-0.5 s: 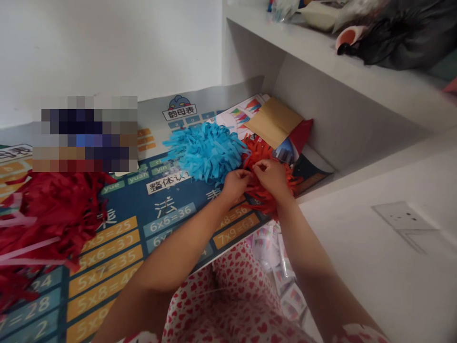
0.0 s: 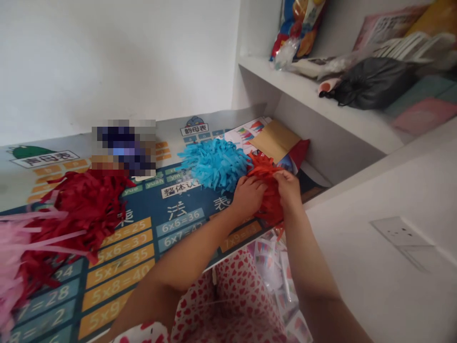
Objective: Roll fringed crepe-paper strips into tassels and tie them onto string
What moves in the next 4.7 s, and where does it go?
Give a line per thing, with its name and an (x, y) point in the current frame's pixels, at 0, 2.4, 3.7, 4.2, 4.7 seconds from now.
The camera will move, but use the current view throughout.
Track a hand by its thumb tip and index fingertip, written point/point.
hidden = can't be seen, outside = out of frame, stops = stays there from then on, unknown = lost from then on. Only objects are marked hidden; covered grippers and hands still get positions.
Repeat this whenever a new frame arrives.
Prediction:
orange fringed crepe-paper strip: (267, 186) (120, 278) (160, 258) (165, 255) (194, 249)
left hand: (262, 191)/(269, 188) (97, 250)/(114, 225) (90, 282)/(105, 268) (176, 269)/(177, 242) (178, 272)/(186, 246)
right hand: (275, 173)/(274, 177) (143, 274)/(143, 251) (182, 251)/(192, 233) unknown

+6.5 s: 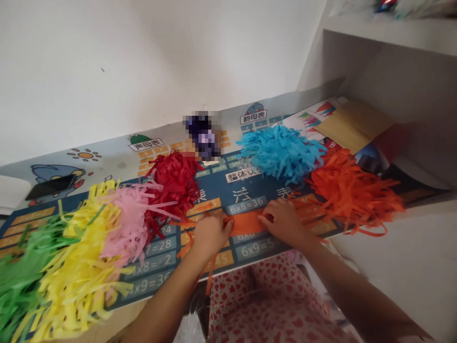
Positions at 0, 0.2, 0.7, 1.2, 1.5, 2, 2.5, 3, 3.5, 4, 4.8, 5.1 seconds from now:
orange fringed crepe-paper strip: (246, 223) (246, 223) (252, 220) (250, 223) (248, 219) (247, 217) (247, 216) (247, 216) (251, 218) (246, 218) (239, 216) (247, 216)
left hand: (229, 220)/(225, 224) (230, 219)/(224, 225) (236, 225)/(238, 222) (232, 244)/(238, 235) (231, 238)/(238, 233) (231, 233)/(235, 231) (226, 218)/(223, 226) (227, 217)/(222, 224) (231, 229)/(233, 227) (229, 224)/(231, 223) (233, 222)/(231, 224) (226, 224)/(227, 223)
right hand: (260, 215)/(267, 220) (260, 215)/(267, 220) (269, 209)/(271, 211) (266, 233)/(264, 232) (266, 221)/(268, 225) (265, 222)/(263, 223) (265, 211)/(271, 215) (267, 211)/(273, 215) (269, 215)/(265, 215) (256, 222)/(260, 223) (248, 218)/(250, 220) (266, 213)/(267, 214)

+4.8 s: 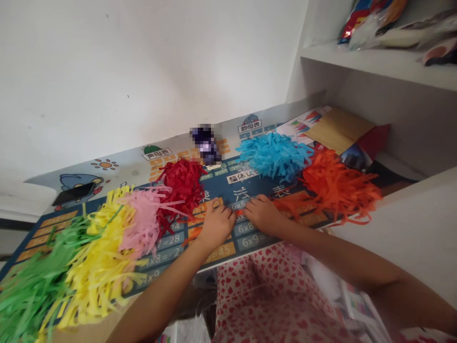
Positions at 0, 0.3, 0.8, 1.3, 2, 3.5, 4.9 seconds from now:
left hand: (234, 217)/(233, 219) (228, 219)/(229, 219) (228, 214)/(227, 217) (229, 214)/(226, 218) (235, 219)/(234, 220) (230, 218)/(229, 220) (245, 219)/(242, 222)
right hand: (248, 213)/(249, 215) (264, 209)/(265, 211) (263, 209)/(266, 210) (263, 208)/(267, 209) (253, 213)/(256, 216) (258, 209)/(260, 210) (249, 214)/(253, 217)

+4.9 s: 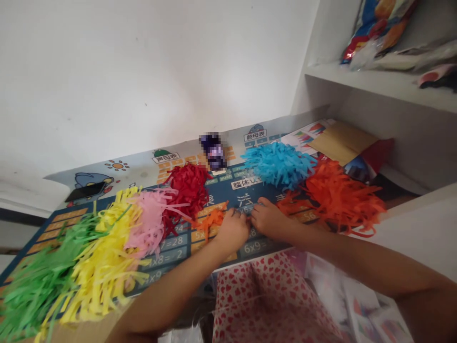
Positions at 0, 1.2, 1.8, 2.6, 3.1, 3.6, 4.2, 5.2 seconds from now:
orange fringed crepe-paper strip: (249, 218) (253, 261) (241, 246) (241, 272) (225, 263) (224, 222) (223, 225) (221, 225)
left hand: (248, 224)/(245, 227) (236, 235)/(240, 236) (238, 236)/(240, 237) (244, 240)/(246, 246) (223, 218)/(225, 225) (231, 196)/(235, 199) (235, 201)/(239, 206) (233, 203)/(235, 206)
right hand: (252, 219)/(255, 223) (239, 233)/(242, 233) (241, 225)/(241, 225) (244, 227)/(243, 236) (250, 184)/(249, 185) (242, 193)/(239, 193) (239, 201)/(238, 200) (237, 201)/(239, 202)

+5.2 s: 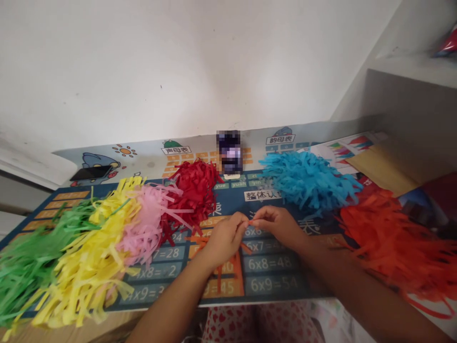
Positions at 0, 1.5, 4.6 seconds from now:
orange fringed crepe-paper strip: (228, 250) (240, 252) outside
left hand: (247, 223)/(248, 226) (251, 223)/(252, 224) outside
right hand: (252, 222)/(255, 222) (257, 220)/(255, 222) (297, 300)/(295, 312)

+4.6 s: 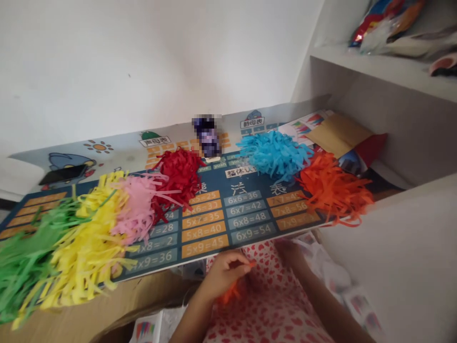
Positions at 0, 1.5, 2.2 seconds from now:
orange fringed crepe-paper strip: (233, 287) (235, 299) (231, 294)
thin white string: hidden (300, 251) (277, 243)
left hand: (252, 268)/(250, 273) (261, 279)/(259, 283) (243, 276)/(246, 279)
right hand: (271, 245)/(271, 255) (340, 242)/(335, 237) (307, 215)/(306, 221)

